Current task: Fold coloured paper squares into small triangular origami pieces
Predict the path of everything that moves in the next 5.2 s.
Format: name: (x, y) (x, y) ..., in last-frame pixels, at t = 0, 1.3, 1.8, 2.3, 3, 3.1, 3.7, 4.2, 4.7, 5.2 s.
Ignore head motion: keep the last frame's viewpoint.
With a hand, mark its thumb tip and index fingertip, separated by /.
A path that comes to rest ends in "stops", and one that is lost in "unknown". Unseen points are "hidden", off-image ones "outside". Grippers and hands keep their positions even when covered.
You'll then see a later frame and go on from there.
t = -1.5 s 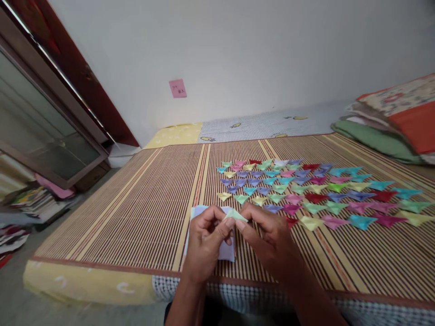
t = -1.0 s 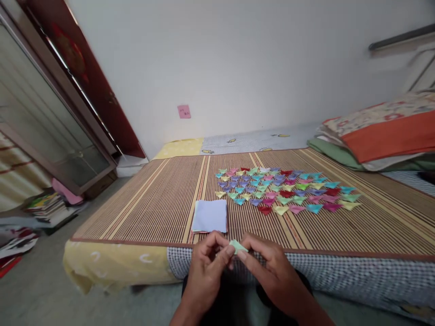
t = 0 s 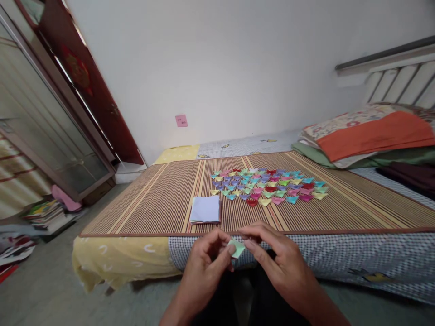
left hand: (236, 242)/(234, 249) (232, 244)/(237, 247) (230, 241)/(235, 243) (240, 250)/(242, 246) (244, 241)/(242, 243) (239, 236)/(237, 238) (226, 238)/(229, 246) (228, 245)/(231, 247) (223, 238)/(226, 242) (228, 245)/(233, 249)
right hand: (245, 240)/(236, 239) (251, 231)/(250, 238) (241, 237)/(240, 243) (247, 232)/(245, 240) (242, 237)/(241, 240) (243, 237)/(245, 245) (242, 244)/(243, 255) stops

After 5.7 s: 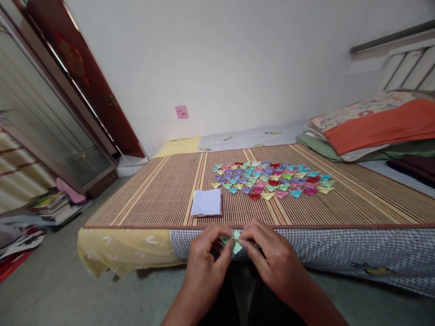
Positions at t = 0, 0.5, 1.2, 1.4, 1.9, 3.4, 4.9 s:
light green folded paper: (236, 242) (235, 242) (234, 241) (234, 242) (232, 240) (234, 236) (230, 235)
left hand: (233, 240)/(237, 243) (232, 239)/(236, 249) (231, 237)/(233, 246) (232, 238)/(232, 246) (230, 236)/(230, 244) (227, 236)/(234, 242) (227, 233)/(229, 237)
right hand: (244, 236)/(242, 248) (245, 236)/(243, 246) (246, 236)/(244, 244) (246, 239)/(246, 248) (243, 235)/(239, 244) (249, 237)/(243, 243) (242, 236)/(235, 243)

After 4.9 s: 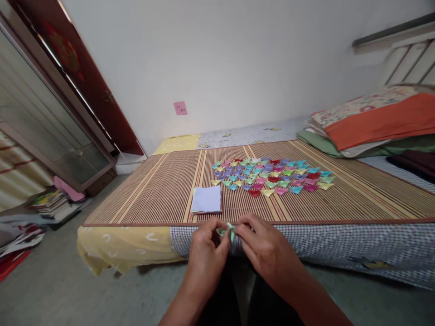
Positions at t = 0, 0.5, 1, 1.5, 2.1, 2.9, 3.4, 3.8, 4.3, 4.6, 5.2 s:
light green folded paper: (231, 232) (233, 233) (235, 234) (233, 235) (233, 238) (235, 248) (238, 241) (231, 247) (231, 246) (233, 232) (230, 232)
left hand: (228, 230)/(230, 234) (230, 233)/(232, 234) (230, 234)/(236, 234) (231, 234)/(237, 235) (235, 238)/(237, 235) (236, 234)/(237, 241) (231, 230)/(235, 226) (228, 227)/(242, 225) (230, 226)/(244, 228) (243, 236)/(247, 235) (247, 239)/(242, 243)
right hand: (243, 233)/(235, 240) (246, 231)/(241, 240) (247, 231)/(244, 240) (246, 234)/(238, 235) (246, 236)/(244, 243) (245, 240)/(240, 249) (248, 232)/(245, 245) (236, 238)/(233, 247) (237, 242)/(227, 238) (243, 234)/(245, 244) (238, 234)/(239, 246)

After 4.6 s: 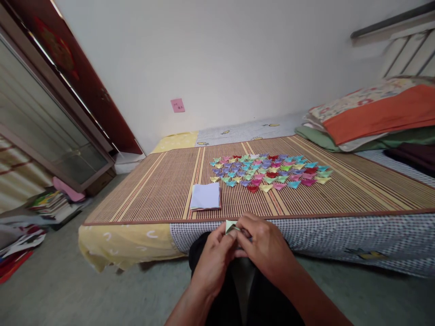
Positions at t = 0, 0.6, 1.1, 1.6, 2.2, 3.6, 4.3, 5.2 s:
left hand: (240, 230)/(244, 229) (244, 234)/(239, 237) (241, 239)/(242, 221) (238, 237)/(237, 212) (234, 230)/(236, 214) (230, 220)/(232, 218) (235, 223)/(240, 227) (236, 223)/(241, 233)
right hand: (240, 229)/(242, 239) (236, 229)/(237, 240) (236, 226)/(235, 236) (236, 229)/(235, 239) (233, 228)/(233, 240) (239, 222)/(236, 230) (238, 223)/(238, 234) (241, 226)/(241, 237)

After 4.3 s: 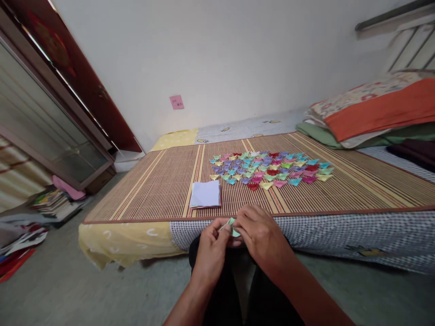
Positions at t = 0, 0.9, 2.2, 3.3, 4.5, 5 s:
light green folded paper: (232, 227) (235, 229) (233, 232) (239, 238) (236, 224) (233, 223)
left hand: (236, 222)/(241, 225) (236, 221)/(242, 231) (230, 223)/(237, 221) (230, 236)/(235, 242) (233, 234)/(241, 233) (227, 225)/(232, 226)
right hand: (238, 221)/(238, 232) (241, 224)/(242, 236) (237, 227)/(239, 235) (240, 230)/(243, 237) (244, 221)/(246, 228) (244, 215)/(247, 226)

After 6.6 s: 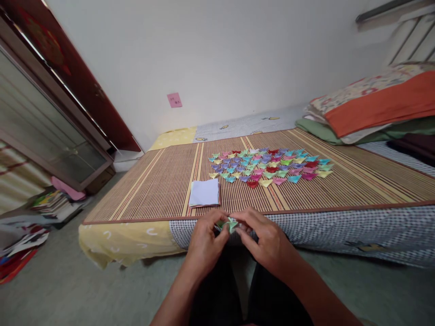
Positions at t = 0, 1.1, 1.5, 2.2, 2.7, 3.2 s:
light green folded paper: (231, 225) (231, 220) (232, 214) (231, 203) (233, 202) (230, 198)
left hand: (228, 224)/(232, 229) (227, 216)/(230, 211) (230, 209)/(231, 209) (237, 196)/(234, 198) (241, 197)/(239, 199) (234, 192)/(234, 194)
right hand: (242, 226)/(232, 227) (248, 224)/(237, 229) (246, 216)/(237, 221) (245, 204)/(239, 211) (244, 204)/(242, 207) (243, 201)/(237, 202)

